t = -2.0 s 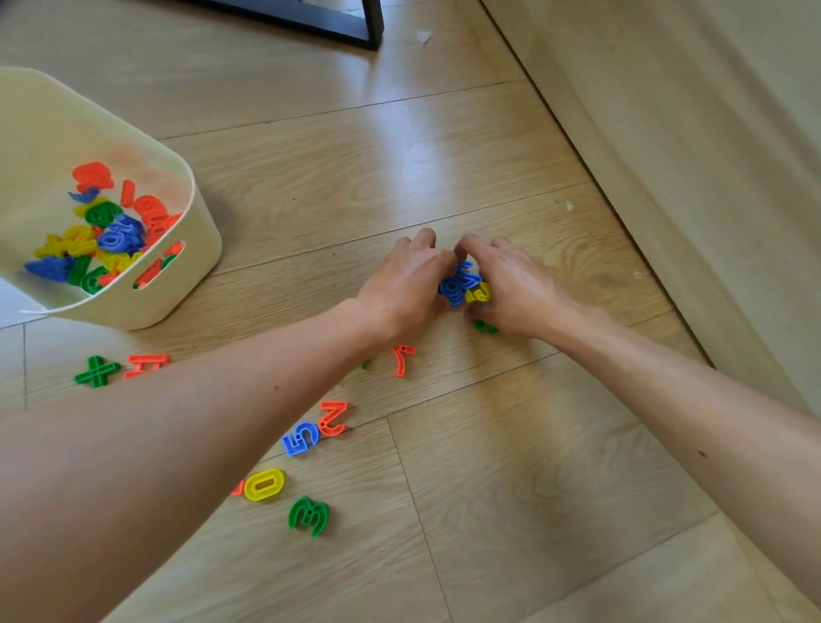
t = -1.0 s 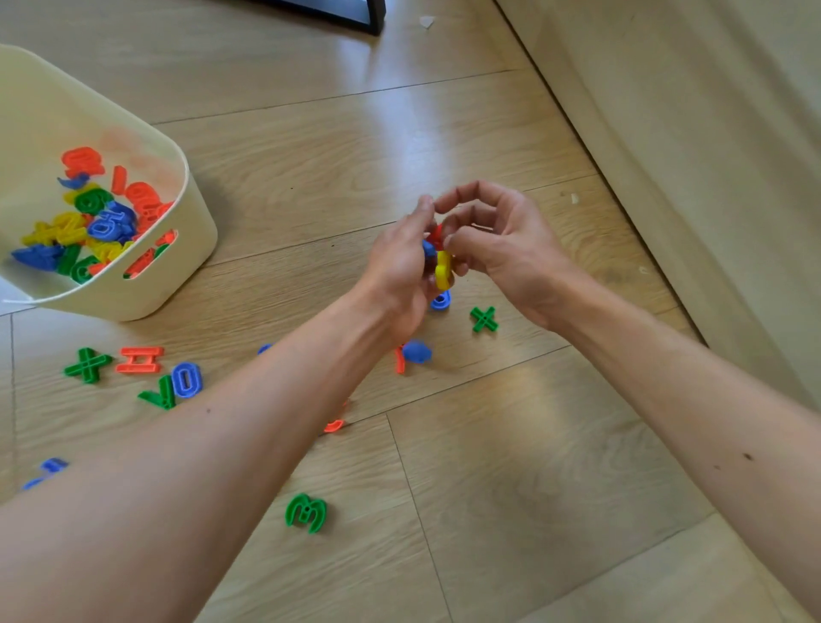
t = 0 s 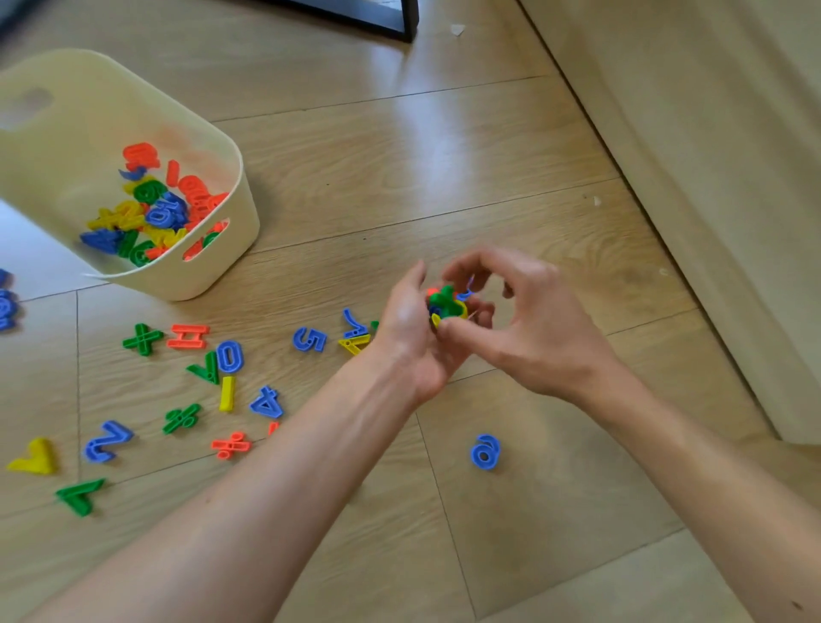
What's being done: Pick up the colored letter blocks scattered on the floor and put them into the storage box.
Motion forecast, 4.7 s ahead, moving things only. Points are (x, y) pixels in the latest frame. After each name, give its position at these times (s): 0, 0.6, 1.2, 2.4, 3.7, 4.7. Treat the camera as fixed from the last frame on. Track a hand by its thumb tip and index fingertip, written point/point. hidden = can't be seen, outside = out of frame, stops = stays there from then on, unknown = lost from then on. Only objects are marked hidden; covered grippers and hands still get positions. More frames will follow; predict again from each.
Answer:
handful of mixed plastic numbers: (446, 306) (407, 364) (330, 323) hidden (98, 200) hidden
small green cross: (445, 301) (403, 374) hidden hidden hidden hidden
blue number 6: (485, 452) (470, 414) (466, 292) (391, 332) (177, 159) hidden
left hand: (426, 262)/(474, 284) (403, 308)/(430, 344) (354, 305)/(353, 348) (353, 334)/(364, 312) (16, 91)/(96, 144) (305, 374)/(320, 341)
right hand: (443, 322)/(445, 283) (463, 429)/(463, 404) (461, 298)/(450, 281) (386, 342)/(381, 325) (147, 142)/(148, 152) (405, 433)/(392, 399)

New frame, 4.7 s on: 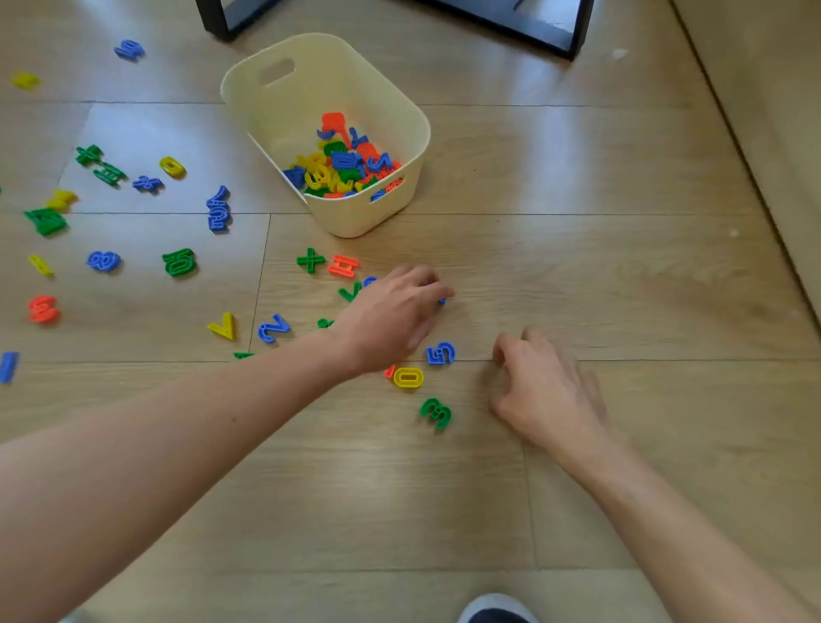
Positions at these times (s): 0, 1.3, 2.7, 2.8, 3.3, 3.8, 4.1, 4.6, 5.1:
handful of colorful plastic numbers: hidden (413, 362) (414, 350) (417, 346) (403, 292) (349, 157) (333, 64) (337, 130) hidden
red number 2: hidden (435, 369) (427, 352) (430, 350) hidden hidden hidden hidden hidden
left hand: (430, 316)/(447, 294) (397, 387)/(398, 305) (404, 359)/(398, 329) (405, 355)/(401, 328) (394, 267)/(431, 276) (343, 144)/(379, 149) (314, 76)/(329, 82) (283, 30)/(292, 94) (87, 15)/(124, 83)
right hand: (505, 388)/(498, 358) (428, 403)/(426, 349) (414, 362)/(402, 332) (414, 360)/(404, 330) (386, 289)/(391, 243) (356, 187)/(343, 143) (337, 82)/(330, 56) (360, 77)/(338, 58) (252, 88)/(238, 75)

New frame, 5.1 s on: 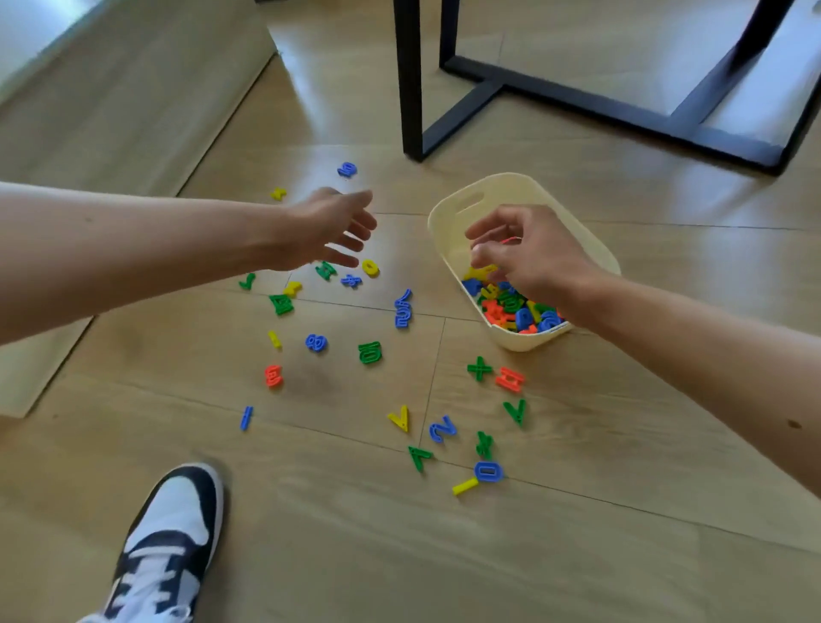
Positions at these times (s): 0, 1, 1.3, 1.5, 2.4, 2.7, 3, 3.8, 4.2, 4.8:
green and yellow symbol pieces: (285, 301) (288, 307) (291, 289) (282, 298) (253, 290) (276, 279) (303, 268) (406, 223) (500, 234) (456, 251)
blue number 8: (317, 343) (317, 343) (304, 345) (269, 361) (267, 336) (270, 337) (272, 338) (472, 217) (542, 269) hidden
red number 3: (273, 376) (273, 376) (273, 376) hidden hidden hidden hidden (480, 254) (536, 278) (508, 300)
left hand: (368, 197)/(375, 233) (294, 312)/(296, 283) (287, 307)/(290, 296) (277, 299)/(281, 289) (240, 289)/(248, 284) (240, 288)/(243, 286) (242, 289)/(246, 289) (411, 201)/(416, 201) (508, 210)/(519, 215) (409, 286)/(418, 287)
right hand: (478, 250)/(466, 238) (301, 351)/(302, 337) (295, 350)/(294, 341) (260, 366)/(260, 356) (273, 330)/(263, 328) (278, 328)/(262, 324) (280, 334)/(267, 330) (457, 232)/(464, 217) (530, 251)/(542, 244) (473, 390)/(477, 377)

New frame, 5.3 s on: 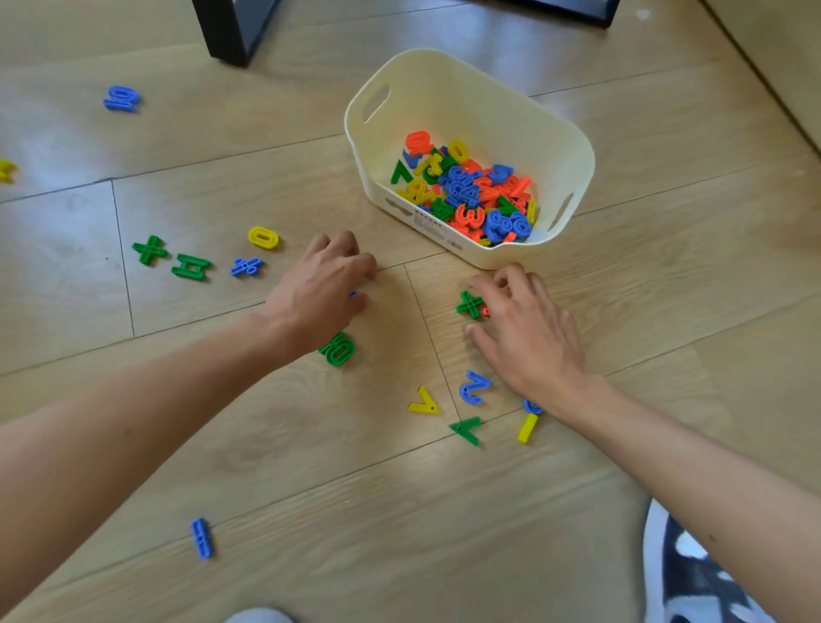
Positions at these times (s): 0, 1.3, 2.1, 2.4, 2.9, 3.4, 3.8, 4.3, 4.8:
cluster of blue numbers: (353, 294) (434, 141) (420, 175) hidden hidden hidden hidden hidden hidden
green plus and red equals pieces: (476, 307) (485, 159) hidden hidden hidden hidden hidden hidden hidden
blue 2 with yellow and green angle pieces: (458, 403) (458, 403) (458, 403) (477, 405) (490, 398) (487, 392) (471, 391) (462, 393) (440, 380)
green symbols with blue 0 and yellow bar: (531, 414) (531, 414) (531, 414) (527, 390) (516, 383) (507, 382) (495, 382) (490, 377) (479, 367)
left hand: (370, 293)/(374, 269) (457, 119)/(451, 119) (454, 460)/(463, 372) (478, 432)/(479, 366) (463, 409)/(479, 374) (491, 410)/(483, 359) (472, 405)/(467, 367) (468, 401)/(467, 364) (446, 394)/(447, 362)
right hand: (469, 325)/(473, 286) (482, 146)/(491, 136) (534, 460)/(499, 338) (509, 423)/(496, 343) (512, 403)/(495, 360) (499, 396)/(485, 365) (480, 404)/(471, 362) (476, 391)/(470, 360) (467, 372)/(465, 362)

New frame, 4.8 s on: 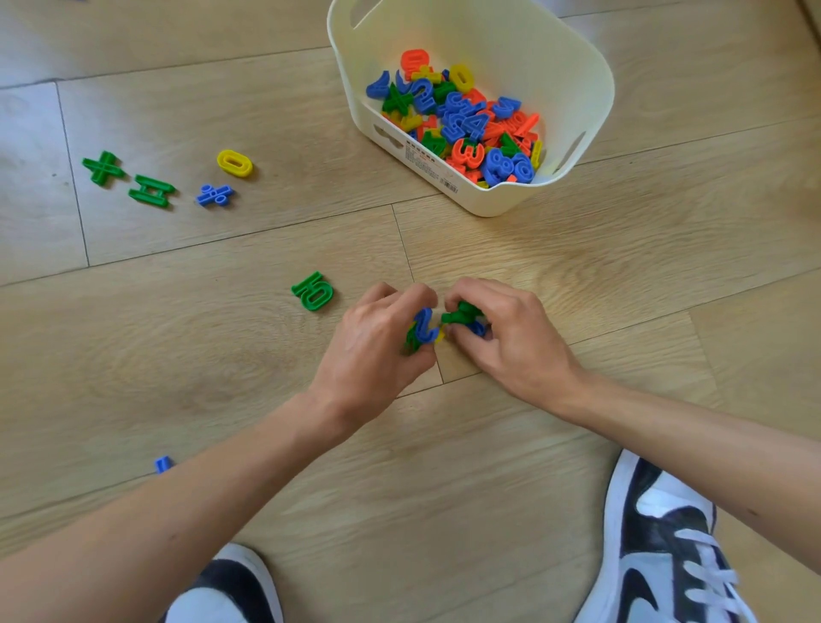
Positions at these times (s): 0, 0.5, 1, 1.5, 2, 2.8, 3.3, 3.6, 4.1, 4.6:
blue 2 with yellow and green angle pieces: (422, 330) (398, 197) (382, 112) (452, 59) hidden hidden hidden hidden hidden hidden
green symbols with blue 0 and yellow bar: (464, 319) (447, 331) (493, 184) (513, 80) hidden hidden hidden hidden hidden hidden
green number 10: (313, 292) (313, 292) (313, 292) (313, 292) (313, 292) (232, 190) (219, 177) (219, 178) (228, 184) (210, 179)
blue minus bar: (164, 464) (164, 464) (164, 464) (164, 464) (164, 464) (117, 300) (86, 194) (122, 181) (118, 191) (87, 201)
left hand: (427, 345)/(431, 312) (434, 205)/(400, 172) (414, 118)/(379, 95) (472, 37)/(458, 12) (271, 114)/(285, 103) (141, 476)/(167, 445) (86, 193)/(105, 177) (100, 161)/(118, 147) (125, 196)/(136, 175) (102, 195)/(109, 188)
right hand: (452, 324)/(450, 313) (456, 332)/(437, 337) (464, 190)/(484, 181) (508, 39)/(525, 25) (303, 226)/(292, 204) (216, 207)/(216, 186) (199, 183)/(205, 164) (194, 189)/(208, 162) (206, 189)/(200, 173) (183, 194)/(184, 179)

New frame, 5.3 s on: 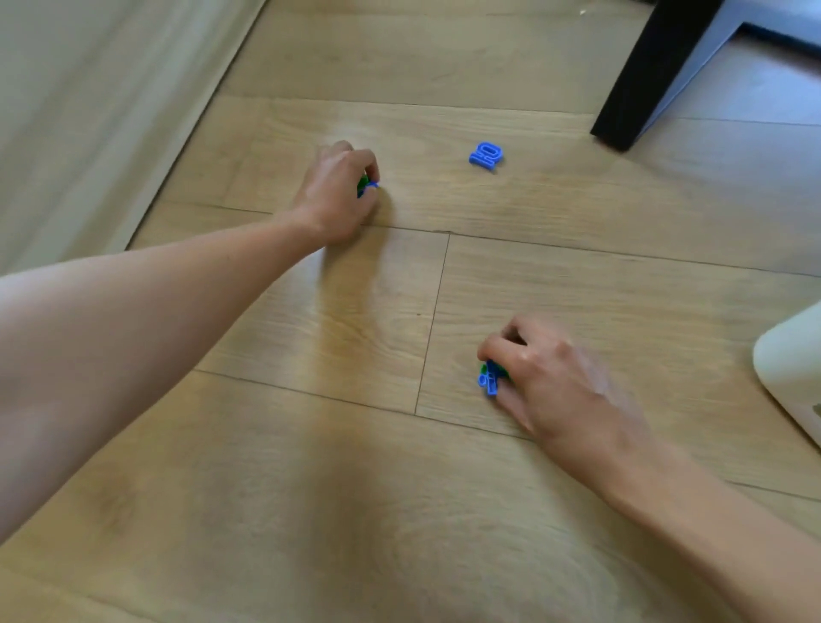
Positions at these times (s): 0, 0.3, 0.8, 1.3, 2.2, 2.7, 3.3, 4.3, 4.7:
green number 10: (493, 374) (497, 364) (512, 349) (559, 336) (628, 326) (635, 326) outside outside hidden
blue minus bar: (368, 186) (372, 188) (496, 128) (503, 165) (523, 178) (515, 224) outside hidden hidden
yellow plus sign: (424, 163) (450, 146) (492, 118) hidden hidden hidden outside outside outside
blue number 10: (485, 157) (485, 157) (485, 157) hidden hidden hidden outside outside outside
left hand: (369, 188)/(372, 182) (366, 187)/(374, 185) (495, 126)/(504, 125) (494, 164)/(505, 158) (506, 160)/(501, 178) (504, 201)/(501, 200) outside outside outside
right hand: (491, 373)/(488, 362) (508, 396)/(495, 383) (503, 361)/(499, 352) (552, 340)/(537, 317) (611, 333)/(612, 308) (622, 334)/(622, 311) outside outside outside

